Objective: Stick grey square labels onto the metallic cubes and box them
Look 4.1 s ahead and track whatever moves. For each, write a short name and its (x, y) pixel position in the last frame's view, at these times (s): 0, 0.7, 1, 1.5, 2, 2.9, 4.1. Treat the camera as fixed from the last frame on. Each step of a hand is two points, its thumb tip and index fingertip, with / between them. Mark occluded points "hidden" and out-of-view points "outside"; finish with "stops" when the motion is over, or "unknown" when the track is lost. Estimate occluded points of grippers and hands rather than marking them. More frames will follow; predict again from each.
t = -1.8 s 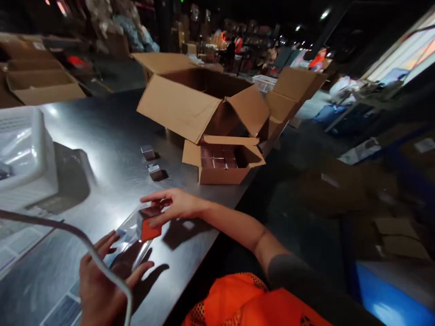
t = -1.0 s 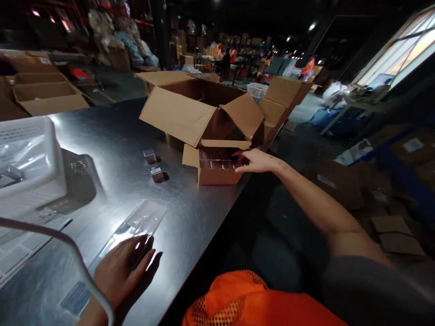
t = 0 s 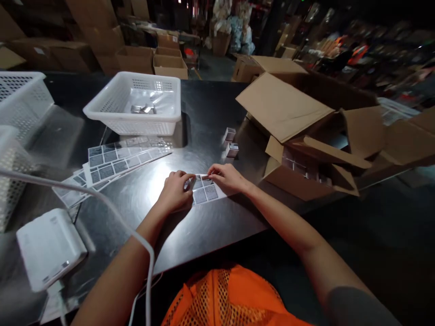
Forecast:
metallic cube: (232, 149) (213, 162) (202, 181) (212, 193) (213, 195) (213, 194) (192, 176)
grey square label: (207, 180) (227, 131) (218, 161) (216, 189) (216, 192) (216, 192) (193, 172)
left hand: (187, 191)/(194, 179) (202, 183)/(192, 167) (207, 190)/(202, 171) (212, 196)/(213, 180) (209, 200)/(213, 181) (209, 199)/(214, 181) (202, 180)/(190, 169)
right hand: (208, 178)/(207, 178) (217, 166)/(228, 142) (219, 185)/(225, 167) (221, 185)/(219, 167) (220, 186)/(221, 168) (220, 186)/(222, 169) (212, 200)/(210, 191)

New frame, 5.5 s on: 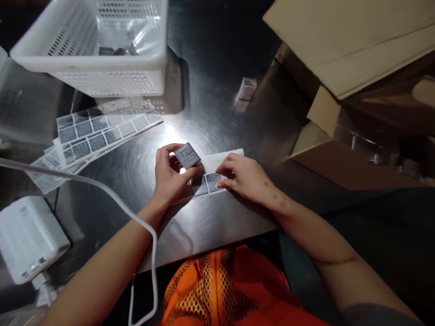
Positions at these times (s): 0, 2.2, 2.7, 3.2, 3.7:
metallic cube: hidden (188, 156) (205, 167) (215, 177) (215, 177)
grey square label: (215, 182) (209, 176) (227, 175) (217, 179) (217, 179)
right hand: (217, 184)/(216, 174) (214, 180)/(213, 177) (234, 172)/(237, 164) (221, 174)/(232, 149) (221, 173)/(234, 150)

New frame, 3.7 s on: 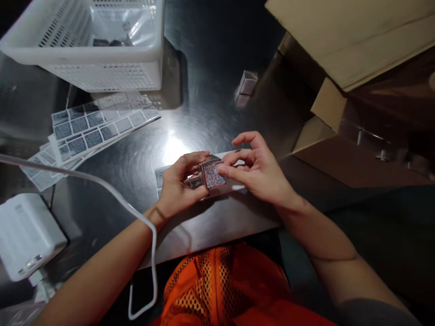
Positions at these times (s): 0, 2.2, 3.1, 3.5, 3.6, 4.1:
metallic cube: (248, 83) (248, 83) (248, 83) (249, 81) (250, 76) (207, 155)
sheet of grey labels, partly used: (200, 179) (200, 179) (203, 176) (204, 159) (204, 157) (193, 156)
grey square label: hidden (195, 176) (192, 164) (201, 145) (204, 139) (222, 102)
left hand: (217, 187)/(207, 161) (158, 145)/(147, 128) (178, 160)/(185, 160) (173, 151)/(174, 143) (172, 148)/(172, 136) (201, 176)/(177, 128)
right hand: (219, 170)/(233, 146) (407, 151)/(428, 148) (200, 170)/(203, 172) (242, 72)/(278, 27) (240, 72)/(281, 24) (198, 141)/(225, 111)

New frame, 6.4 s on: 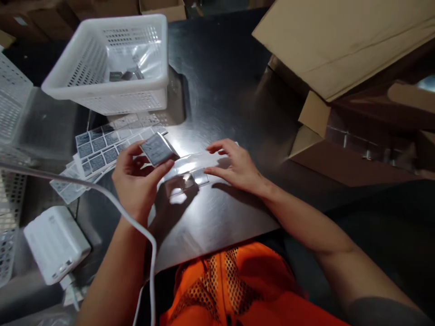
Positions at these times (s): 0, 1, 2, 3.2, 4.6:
metallic cube: (158, 150) (175, 152) (201, 167) (208, 171) (243, 212)
sheet of grey labels, partly used: (197, 168) (208, 169) (206, 165) stops
grey square label: (156, 149) (172, 150) hidden hidden hidden
grey square label: (200, 177) (198, 178) (208, 168) (210, 172) hidden
left hand: (176, 162)/(155, 145) (183, 158)/(170, 149) (205, 183)/(194, 159) (209, 187)/(200, 164) (221, 213)/(223, 187)
right hand: (204, 171)/(208, 150) (201, 178)/(200, 170) (215, 164)/(221, 147) (214, 168)/(226, 147) (250, 223)/(228, 179)

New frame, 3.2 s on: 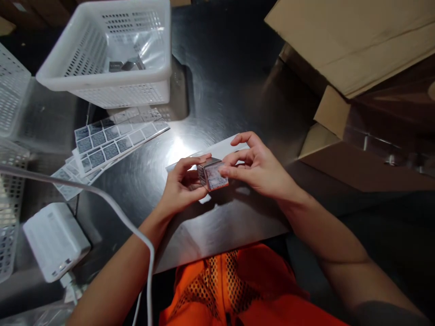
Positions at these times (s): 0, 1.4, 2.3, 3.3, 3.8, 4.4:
metallic cube: (213, 174) (237, 212) outside hidden hidden hidden
small cardboard box of cubes: hidden (404, 152) (404, 152) (392, 153) (369, 190) (372, 196)
left hand: (212, 189)/(204, 164) (225, 217)/(227, 189) (225, 210)/(215, 174) (349, 116)/(323, 121) (337, 165)/(326, 149) (325, 209)/(334, 192)
right hand: (219, 171)/(232, 147) (259, 234)/(234, 182) outside outside outside outside

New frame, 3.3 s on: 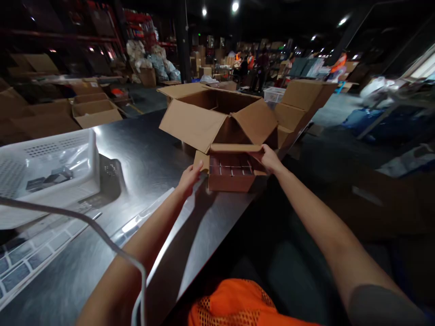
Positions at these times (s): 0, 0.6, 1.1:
small cardboard box of cubes: (231, 170) (218, 194) (219, 196)
left hand: (202, 164)/(201, 167) (194, 190)/(193, 184) (207, 214)/(205, 203)
right hand: (247, 150)/(252, 151) (232, 151)/(239, 151) (229, 156)/(243, 146)

